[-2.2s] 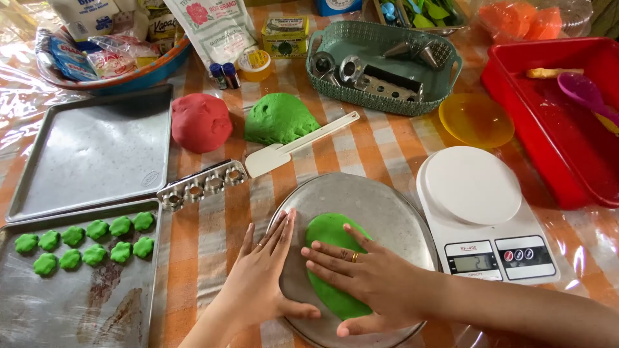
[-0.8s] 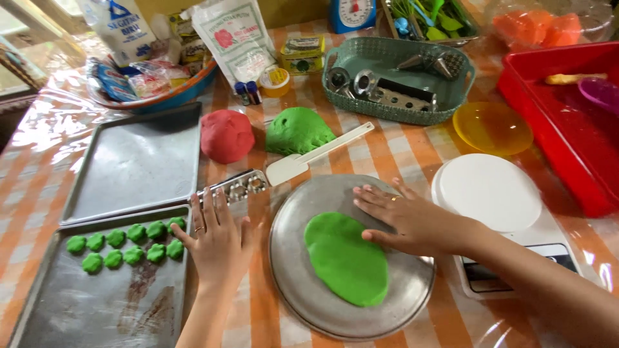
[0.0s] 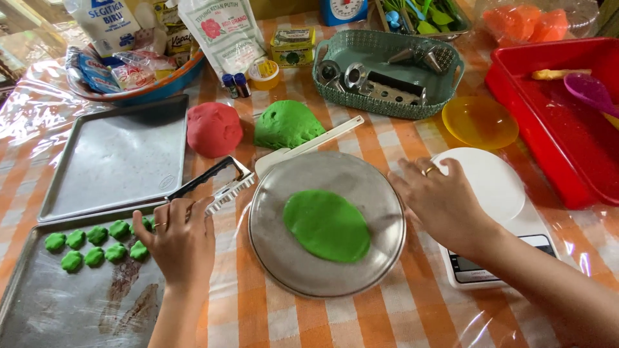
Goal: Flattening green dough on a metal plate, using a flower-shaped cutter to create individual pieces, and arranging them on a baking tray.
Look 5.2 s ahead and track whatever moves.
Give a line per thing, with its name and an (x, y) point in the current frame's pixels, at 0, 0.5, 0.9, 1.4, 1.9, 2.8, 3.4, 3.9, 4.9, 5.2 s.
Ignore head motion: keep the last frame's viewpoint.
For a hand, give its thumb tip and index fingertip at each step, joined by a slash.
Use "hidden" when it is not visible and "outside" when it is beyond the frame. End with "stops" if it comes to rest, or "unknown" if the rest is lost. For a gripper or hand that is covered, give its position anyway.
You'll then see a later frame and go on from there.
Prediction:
round metal plate: (327, 223) (320, 218) (321, 218) (340, 264) stops
metal flower cutter with black handle: (213, 189) (223, 189) (216, 189) (282, 217) (345, 262) (355, 258) (353, 258) (353, 259) (349, 262) (347, 267)
left hand: (206, 214)/(206, 198) (219, 205)/(214, 214) (207, 209)/(203, 216) (270, 235)/(262, 234) (339, 286)/(341, 284) (315, 270)/(313, 245) (314, 272)/(311, 249) (317, 274)/(313, 254) (335, 227)/(335, 217) (331, 230)/(341, 220)
right hand: (411, 210)/(392, 174) (356, 206)/(346, 180) (359, 201)/(357, 170) (368, 218)/(348, 186) (374, 270)/(357, 246) (380, 261)/(371, 248) (380, 261)/(369, 251) (381, 262)/(368, 249) (335, 228)/(324, 186) (320, 231)/(315, 192)

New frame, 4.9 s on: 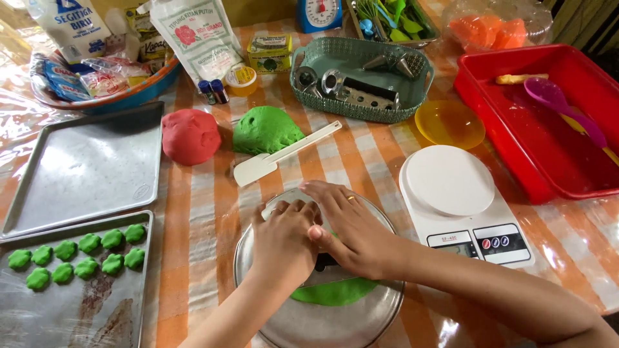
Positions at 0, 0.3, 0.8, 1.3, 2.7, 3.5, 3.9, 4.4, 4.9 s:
left hand: (315, 231)/(315, 220) (311, 234)/(320, 223) (303, 227)/(319, 221) (303, 223)/(313, 221) (242, 216)/(237, 198) (245, 215)/(241, 196) (245, 211)/(240, 195) (247, 212)/(242, 195) (241, 213)/(240, 196)
right hand: (312, 231)/(301, 189) (298, 235)/(293, 196) (299, 225)/(298, 192) (304, 220)/(304, 185) (248, 265)/(260, 215) (247, 276)/(261, 226) (247, 276)/(262, 222) (250, 274)/(263, 224) (247, 257)/(261, 219)

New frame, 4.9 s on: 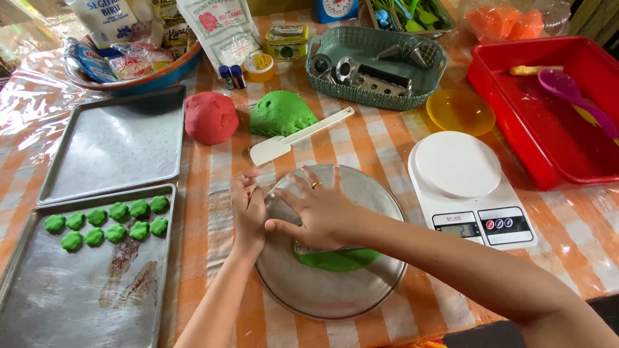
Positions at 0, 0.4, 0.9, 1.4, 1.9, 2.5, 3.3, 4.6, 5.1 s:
left hand: (258, 190)/(257, 174) (261, 190)/(259, 176) (262, 187)/(261, 173) (262, 187)/(261, 175) (262, 188)/(261, 175) (262, 189)/(261, 176) (265, 188)/(263, 176) (286, 254)/(280, 235) (297, 254)/(298, 234)
right hand: (265, 222)/(277, 194) (268, 213)/(278, 185) (282, 219)/(280, 207) (266, 209)/(275, 193) (300, 209)/(303, 188) (292, 233)/(296, 197) (267, 231)/(266, 202) (299, 244)/(283, 218) (290, 244)/(281, 221)

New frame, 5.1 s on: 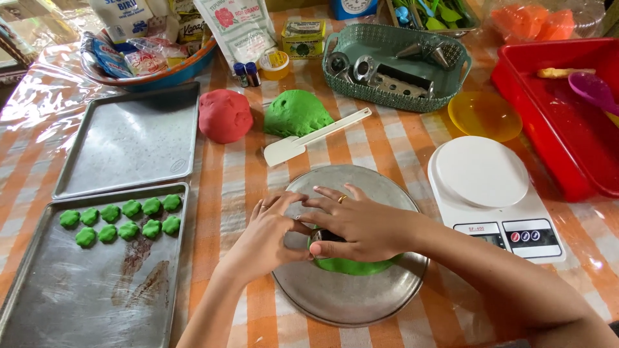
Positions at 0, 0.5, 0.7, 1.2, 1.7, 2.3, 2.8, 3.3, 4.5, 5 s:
flattened green dough: (355, 264) (355, 264) (345, 267) (344, 268) (348, 247) (366, 255) (370, 259) (368, 258) (388, 201) (459, 198)
left hand: (311, 258)/(312, 237) (315, 262)/(302, 246) (303, 258)/(291, 246) (279, 232)/(281, 226) (302, 209)/(303, 205) (362, 189)/(375, 169) (375, 184)/(361, 166) (373, 183)/(360, 164) (378, 185)/(356, 164) (373, 187)/(361, 166)
right hand: (307, 250)/(296, 224) (303, 253)/(293, 223) (301, 254)/(290, 225) (300, 256)/(294, 228) (322, 216)/(312, 215) (322, 229)/(320, 220) (331, 220)/(324, 211) (333, 219)/(322, 209) (385, 192)/(376, 185) (455, 216)/(458, 207)

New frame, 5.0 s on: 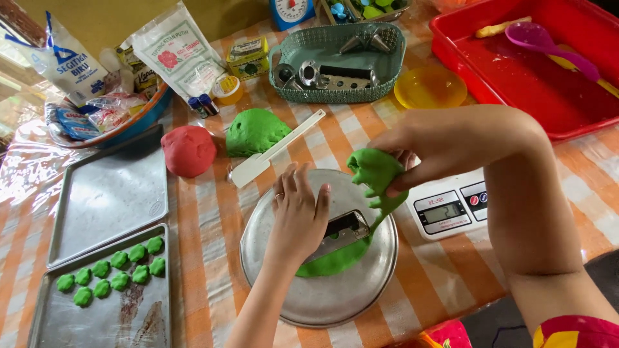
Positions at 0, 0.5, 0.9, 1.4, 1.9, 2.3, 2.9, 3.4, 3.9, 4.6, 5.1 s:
metal flower cutter with black handle: (333, 236) (333, 233) (334, 236) (330, 236) (330, 237) (330, 237) (331, 236) (319, 243) (323, 245) (331, 237) (330, 239)
flattened green dough: (379, 184) (487, 106) (471, 72) (440, 125) (438, 140) stops
strip of green dough: hidden (349, 252) (349, 252) (349, 252) (349, 252) (349, 252) (349, 252) (349, 252) (310, 266) (293, 275) (329, 280)
left hand: (324, 187)/(313, 168) (325, 187)/(312, 169) (325, 188)/(311, 168) (326, 190)/(309, 168) (328, 191)/(310, 169) (328, 191)/(311, 169) (311, 192)/(293, 162) (371, 285)/(387, 286) (373, 267)/(387, 241) (369, 258)/(373, 262) (346, 280)/(349, 276)
right hand: (388, 199)/(390, 190) (530, 72)/(504, 70) (469, 86)/(460, 61) (435, 114)/(431, 114) (435, 114)/(432, 117) (431, 117)/(431, 97) (320, 158)/(312, 158) (300, 200)/(296, 198) (302, 204)/(305, 208) (295, 205)/(296, 204) (295, 205)/(297, 204)

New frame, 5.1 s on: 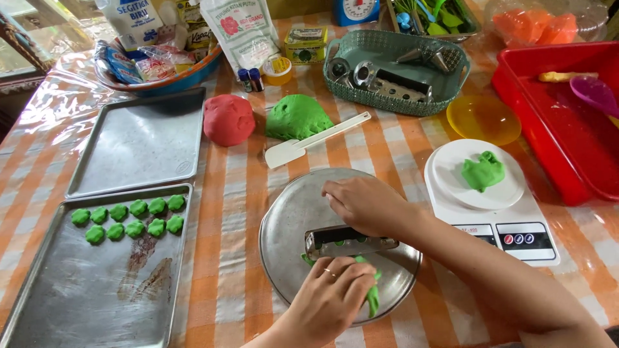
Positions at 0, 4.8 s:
strip of green dough: (366, 278) (498, 151)
right hand: (328, 199)/(327, 198) (508, 154)/(500, 150)

